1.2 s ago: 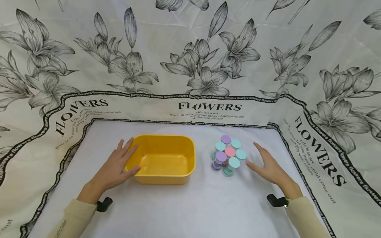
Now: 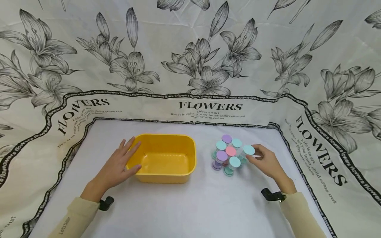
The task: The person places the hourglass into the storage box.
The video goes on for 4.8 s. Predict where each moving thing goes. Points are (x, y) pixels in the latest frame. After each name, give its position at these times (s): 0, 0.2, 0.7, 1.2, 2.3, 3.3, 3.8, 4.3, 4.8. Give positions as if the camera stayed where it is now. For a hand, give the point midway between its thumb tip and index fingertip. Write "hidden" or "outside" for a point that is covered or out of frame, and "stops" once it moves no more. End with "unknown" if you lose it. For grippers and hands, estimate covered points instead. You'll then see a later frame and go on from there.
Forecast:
teal hourglass: (246, 155) (254, 147) (250, 127) (209, 129) (165, 146) (149, 155) stops
right hand: (253, 151) (261, 143) (257, 125) (216, 124) (170, 144) (154, 153) (153, 151) (152, 149) (164, 143)

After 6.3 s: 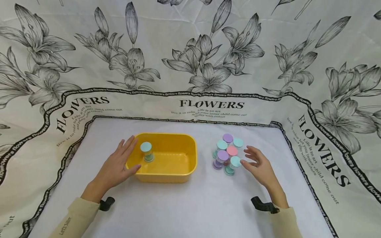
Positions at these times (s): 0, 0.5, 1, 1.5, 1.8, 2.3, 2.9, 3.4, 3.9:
teal hourglass: (233, 166) (233, 165) (233, 166) (232, 166) (228, 162) (200, 143) (173, 138) (163, 146) (159, 149)
right hand: (249, 152) (241, 161) (240, 162) (239, 161) (235, 159) (208, 141) (179, 134) (169, 142) (164, 146)

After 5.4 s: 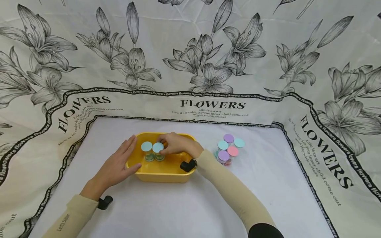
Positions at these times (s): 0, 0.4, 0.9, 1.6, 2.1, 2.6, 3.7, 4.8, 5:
teal hourglass: (238, 145) (238, 145) (238, 145) (238, 145) (238, 145) (238, 145) (238, 146) (248, 136) (252, 130)
right hand: (164, 149) (163, 147) (185, 127) (247, 132) (252, 146) (249, 144) (242, 144) (252, 132) (254, 126)

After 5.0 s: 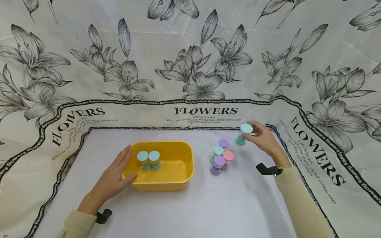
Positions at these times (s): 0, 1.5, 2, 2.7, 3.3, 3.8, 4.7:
teal hourglass: (243, 134) (181, 140) (173, 144) (170, 152) (165, 160) stops
right hand: (247, 130) (185, 136) (177, 140) (174, 150) (169, 158) stops

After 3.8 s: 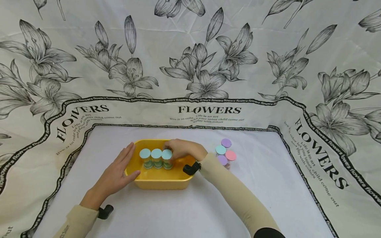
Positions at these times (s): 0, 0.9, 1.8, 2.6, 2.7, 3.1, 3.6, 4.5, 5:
pink hourglass: (229, 159) (229, 159) (229, 159) (229, 159) (229, 159) (229, 159) (229, 160) (240, 146) (221, 133)
right hand: (172, 157) (173, 156) (211, 137) (241, 148) (241, 150) (237, 154) (233, 156) (245, 142) (226, 130)

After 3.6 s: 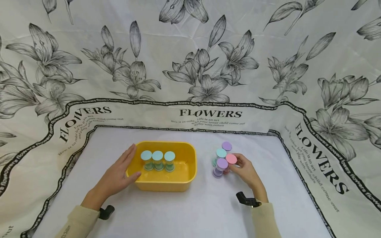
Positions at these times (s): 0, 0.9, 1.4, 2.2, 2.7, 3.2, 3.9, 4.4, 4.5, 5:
pink hourglass: (229, 163) (241, 149) (222, 136) (177, 153) (158, 162) (148, 169) (144, 172) stops
right hand: (234, 159) (246, 146) (227, 133) (180, 150) (162, 161) (153, 169) (150, 172) stops

